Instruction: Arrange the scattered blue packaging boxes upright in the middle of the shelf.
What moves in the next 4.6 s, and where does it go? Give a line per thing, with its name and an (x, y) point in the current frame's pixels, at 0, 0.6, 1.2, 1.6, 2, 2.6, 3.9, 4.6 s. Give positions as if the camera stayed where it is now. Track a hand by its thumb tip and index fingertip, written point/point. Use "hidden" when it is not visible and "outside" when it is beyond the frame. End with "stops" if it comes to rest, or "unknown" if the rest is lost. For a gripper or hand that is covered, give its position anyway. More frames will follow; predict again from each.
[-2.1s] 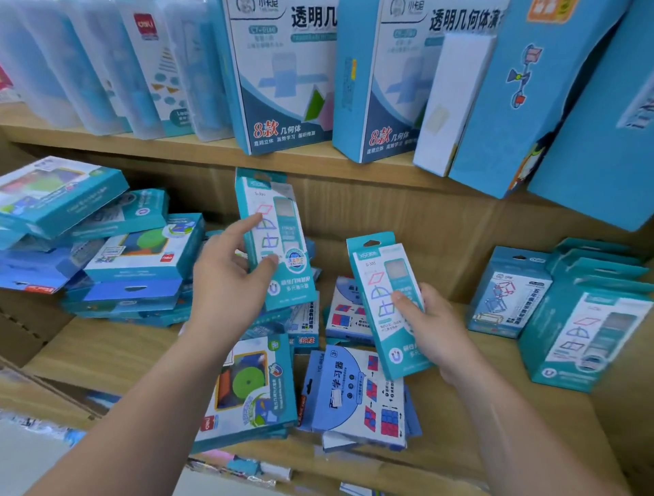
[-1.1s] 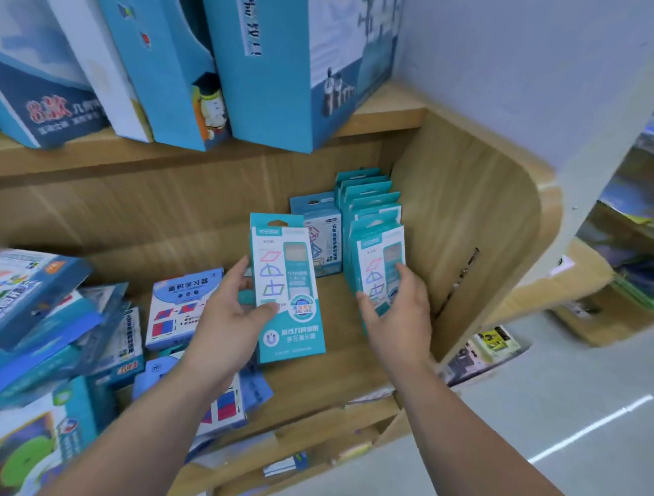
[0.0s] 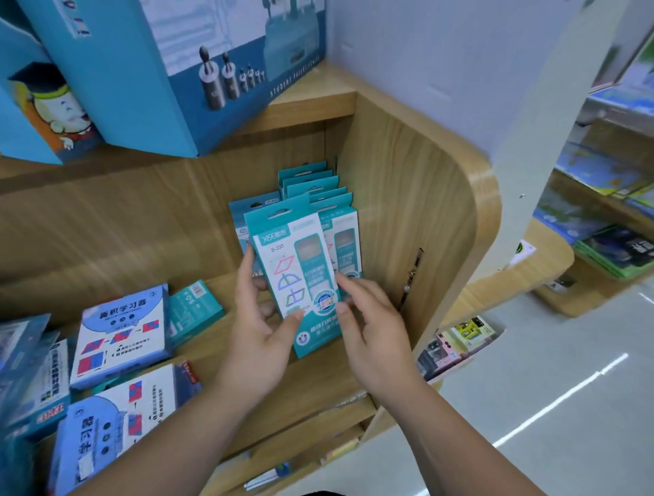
slim teal geometry box: (298, 276) (333, 278) (341, 270) stops
slim teal geometry box: (192, 311) (192, 311) (192, 311) (192, 311) (183, 312) (203, 315) (237, 339) (293, 317)
blue and white area-learning box: (121, 332) (121, 332) (121, 332) (121, 332) (136, 327) (152, 321) (129, 394) (104, 419)
left hand: (297, 311)/(256, 248) (309, 292)/(302, 269) (317, 281)/(308, 269) (175, 326)/(161, 303) (146, 337)/(96, 320) (178, 335)/(112, 295) (155, 446)/(122, 342) (267, 309)/(272, 295)
right hand: (342, 302)/(338, 271) (351, 321)/(356, 277) (346, 306)/(349, 266) (253, 318)/(243, 296) (175, 343)/(177, 293) (186, 346)/(202, 290) (242, 389)/(278, 337) (317, 351)/(303, 331)

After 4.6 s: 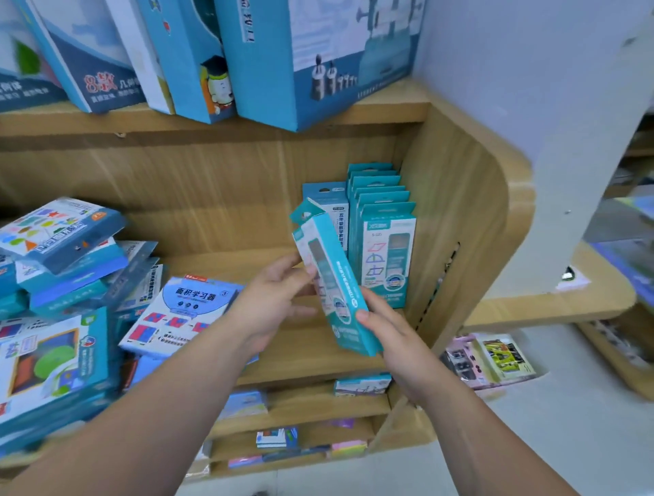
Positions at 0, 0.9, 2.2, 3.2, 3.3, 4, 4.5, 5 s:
slim teal geometry box: (335, 281) (382, 273) (394, 273) stops
blue and white area-learning box: (182, 315) (182, 315) (187, 315) (230, 222) (235, 219) (235, 203) stops
blue and white area-learning box: (148, 368) (148, 368) (148, 368) (148, 368) (148, 368) (148, 368) (146, 312) (192, 257)
left hand: (317, 268)/(322, 260) (366, 269)/(357, 259) (177, 297)/(163, 282) (225, 232)/(234, 219) (231, 236)/(239, 224) (243, 244)/(242, 226) (192, 338)/(188, 318) (207, 275)/(190, 235)
right hand: (349, 312)/(342, 290) (374, 318)/(389, 274) (230, 316)/(235, 317) (282, 247)/(293, 225) (283, 248)/(292, 226) (278, 255)/(286, 240) (209, 323)/(222, 305) (262, 281)/(272, 272)

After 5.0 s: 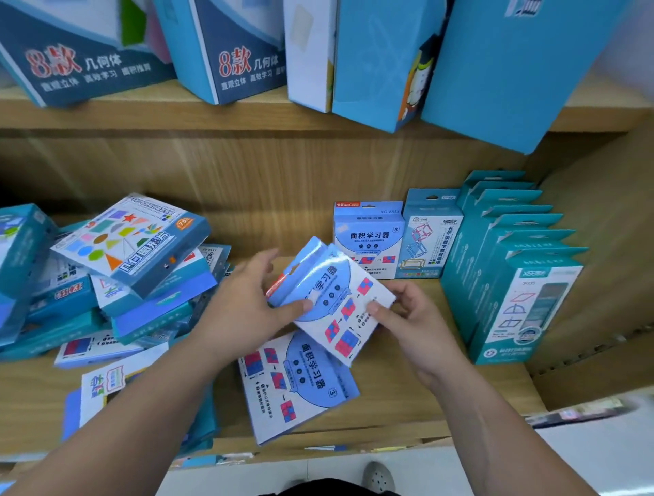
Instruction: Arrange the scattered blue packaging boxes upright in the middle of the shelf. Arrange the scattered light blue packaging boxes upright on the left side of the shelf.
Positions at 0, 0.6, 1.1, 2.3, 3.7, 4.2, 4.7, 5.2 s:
blue and white area-learning box: (332, 302) (360, 260) (367, 256) (371, 220) stops
blue and white area-learning box: (294, 384) (294, 384) (294, 384) (300, 364) (371, 272) stops
teal Deli box with green disc window: (118, 384) (118, 384) (118, 384) (118, 384) (118, 384) (118, 384) (118, 384) (155, 398)
left hand: (312, 302)/(282, 248) (340, 256)/(331, 224) (343, 244)/(332, 236) (313, 359)/(297, 327) (347, 261)/(344, 246) (347, 262)/(339, 247) (295, 298)/(290, 273) (133, 408)/(105, 390)
right hand: (365, 307)/(375, 296) (383, 290)/(391, 272) (376, 287)/(395, 255) (323, 368)/(333, 325) (402, 263)/(401, 248) (405, 262)/(400, 250) (366, 287)/(385, 262) (180, 394)/(183, 333)

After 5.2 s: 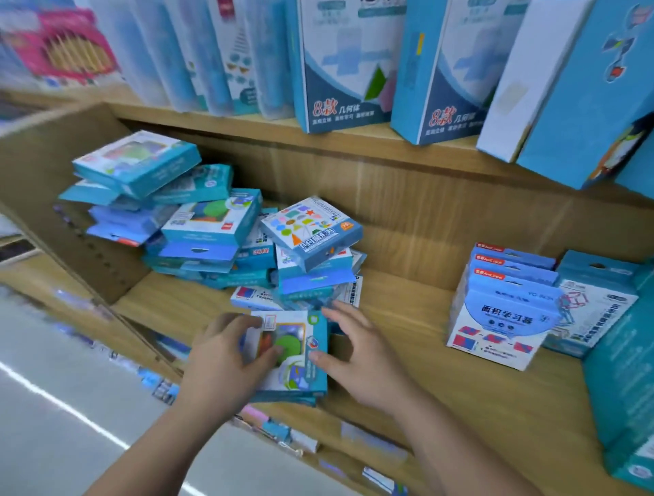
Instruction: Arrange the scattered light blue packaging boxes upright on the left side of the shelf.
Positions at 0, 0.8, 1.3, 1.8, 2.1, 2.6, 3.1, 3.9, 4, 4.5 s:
teal Deli box with green disc window: (284, 351) (286, 355) (282, 364) (256, 369) (252, 356) (390, 315) (429, 283) (437, 270) (428, 258) (428, 258)
teal Deli box with green disc window: (291, 399) (291, 399) (291, 399) (291, 399) (291, 399) (291, 399) (291, 399) (291, 399) (291, 399) (286, 360)
left hand: (282, 346)/(263, 327) (260, 372)/(240, 345) (249, 365)/(225, 348) (229, 371)/(227, 348) (220, 363)/(218, 324) (362, 310)/(366, 279) (397, 281)/(410, 258) (415, 271)/(418, 235) (414, 280)/(418, 244) (288, 331)/(279, 319)
right hand: (310, 352)/(320, 309) (303, 363)/(323, 321) (290, 372)/(312, 352) (272, 373)/(293, 361) (282, 362)/(309, 344) (414, 329)/(434, 318) (474, 334)/(491, 318) (473, 344)/(492, 322) (474, 345)/(489, 325) (327, 351)/(340, 333)

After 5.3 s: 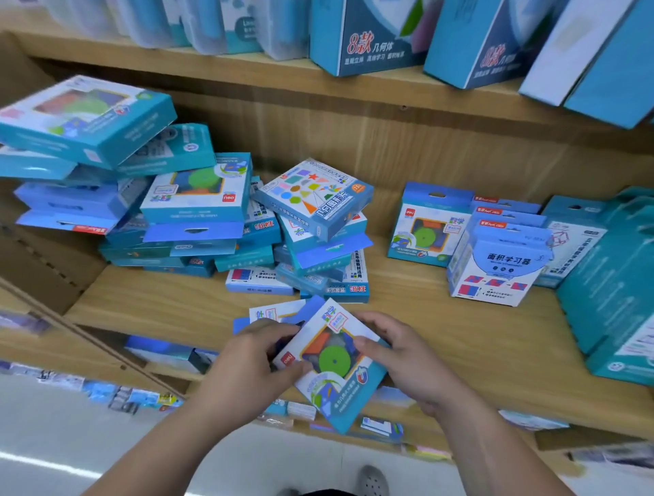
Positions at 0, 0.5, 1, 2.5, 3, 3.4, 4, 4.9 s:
teal Deli box with green disc window: (329, 360) (404, 305) (429, 262) (432, 234) stops
teal Deli box with green disc window: (271, 315) (271, 315) (271, 315) (271, 315) (291, 340) (290, 349) (310, 358) (432, 277)
left hand: (309, 366)/(309, 337) (377, 312)/(366, 277) (406, 265)/(417, 232) (378, 311)/(378, 287) (288, 352)/(253, 315) (286, 373)/(267, 317) (293, 361)/(289, 318) (402, 283)/(403, 258)
right hand: (354, 339)/(346, 323) (444, 304)/(441, 276) (482, 283)/(485, 270) (399, 310)/(404, 299) (338, 315)/(345, 297) (307, 347)/(317, 303) (338, 354)/(340, 331) (452, 301)/(459, 286)

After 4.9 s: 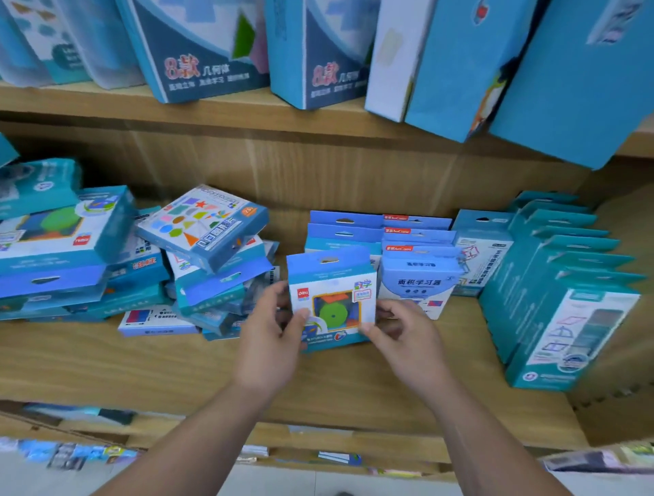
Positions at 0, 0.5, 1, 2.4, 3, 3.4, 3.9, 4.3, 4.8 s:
teal Deli box with green disc window: (333, 302) (342, 275) (341, 262) (346, 266) stops
teal Deli box with green disc window: outside outside outside outside outside (42, 185) (77, 216) (75, 226) outside
left hand: (303, 310)/(298, 285) (334, 284)/(311, 256) (336, 274)/(308, 241) outside outside outside outside outside outside
right hand: (363, 324)/(368, 307) (396, 319)/(398, 300) (400, 301)/(398, 287) (80, 223)/(88, 215) outside (36, 175)/(65, 166) (98, 190)/(108, 179) (83, 214)/(114, 198) outside/(40, 183)

